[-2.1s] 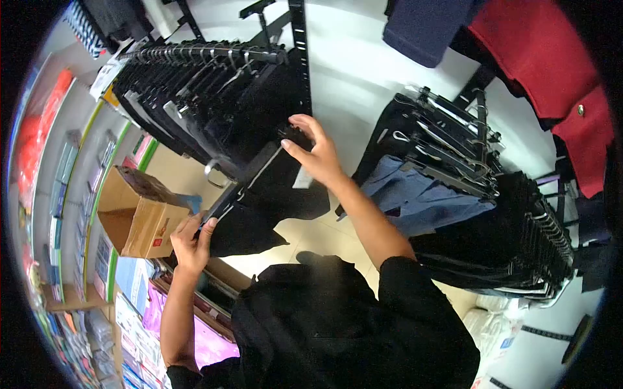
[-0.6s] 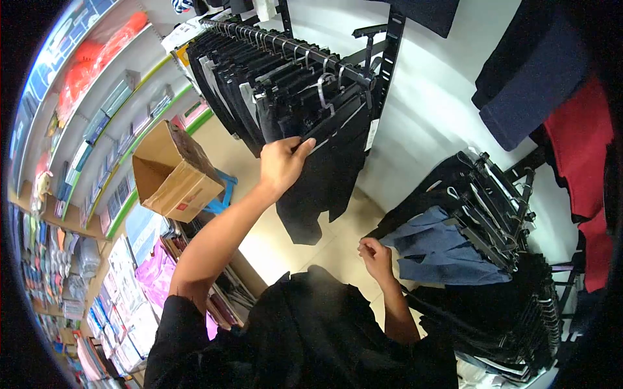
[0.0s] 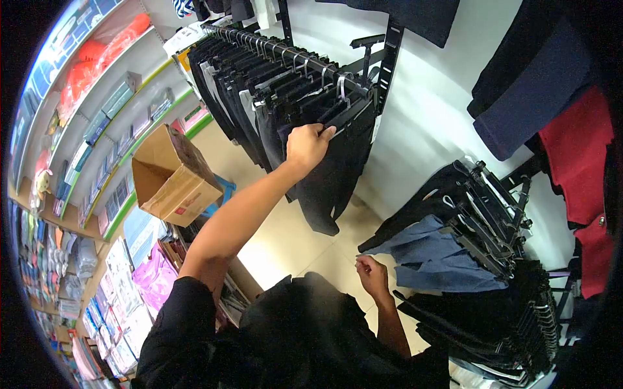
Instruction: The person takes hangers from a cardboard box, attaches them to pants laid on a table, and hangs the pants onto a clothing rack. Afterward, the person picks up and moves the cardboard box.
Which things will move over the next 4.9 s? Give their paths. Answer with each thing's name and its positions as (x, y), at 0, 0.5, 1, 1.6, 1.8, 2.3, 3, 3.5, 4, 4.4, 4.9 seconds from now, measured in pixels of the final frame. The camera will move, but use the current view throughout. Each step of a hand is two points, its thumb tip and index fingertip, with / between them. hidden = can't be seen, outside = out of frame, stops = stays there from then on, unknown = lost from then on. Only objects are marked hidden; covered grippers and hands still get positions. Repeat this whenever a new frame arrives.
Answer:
black pants on a clip hanger: (336, 167) (338, 170) (342, 164) (302, 215) stops
left hand: (334, 128)/(321, 139) (336, 132)/(324, 140) (328, 153)/(322, 128) (230, 314)/(226, 311) (245, 355)/(247, 358) (265, 371)/(270, 372) (264, 373)/(269, 375) (219, 354)/(225, 356) (221, 356)/(227, 358) (242, 356)/(248, 356) (263, 367)/(263, 365)
right hand: (358, 264)/(359, 260) (356, 270)/(356, 266) (347, 264)/(348, 260) (296, 273)/(297, 271) (282, 279)/(284, 276) (158, 287)/(151, 278) unknown

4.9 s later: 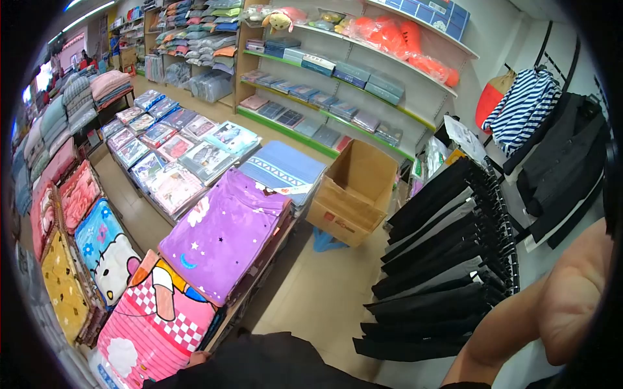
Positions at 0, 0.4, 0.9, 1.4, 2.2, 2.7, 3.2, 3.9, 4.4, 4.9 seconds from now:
open cardboard box: (353, 193) (353, 193) (353, 193) (353, 193) (353, 193) (359, 189) (367, 172) (371, 151) (368, 144) (353, 133)
left hand: (213, 359)/(212, 356) (203, 350)/(201, 348) (204, 320)/(205, 322) (229, 308)/(229, 308) (259, 274)/(258, 279) (273, 228)/(274, 231) (279, 228)/(280, 231) (319, 201)/(320, 204) (314, 186)/(315, 189) (317, 185)/(318, 187)
right hand: (536, 269)/(552, 250) (492, 247)/(496, 208) (401, 220)/(399, 211) (369, 247)/(367, 248) (368, 198)/(363, 218) (363, 204)/(361, 208) (388, 180)/(386, 181) (406, 155)/(406, 155) (398, 145)/(398, 144) (385, 131)/(386, 130)

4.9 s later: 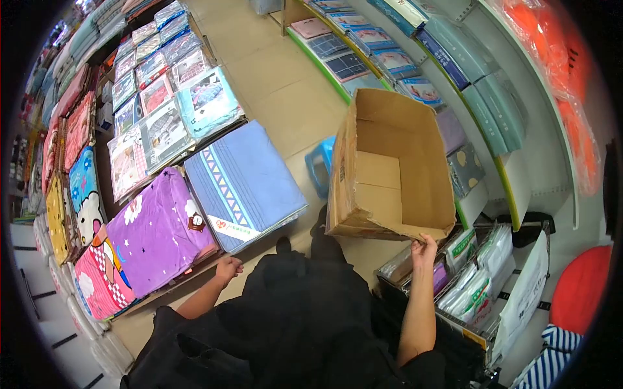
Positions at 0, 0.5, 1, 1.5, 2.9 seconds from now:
open cardboard box: (387, 168) (361, 109) (334, 67) (330, 52) (268, 34)
left hand: (239, 261)/(240, 264) (264, 269)/(267, 270) (310, 241)/(312, 242) (292, 191)/(296, 195) (266, 100)/(268, 105)
right hand: (422, 234)/(425, 231) (420, 150)/(420, 146) (392, 85)/(393, 84) (376, 60)/(375, 59) (307, 28)/(308, 29)

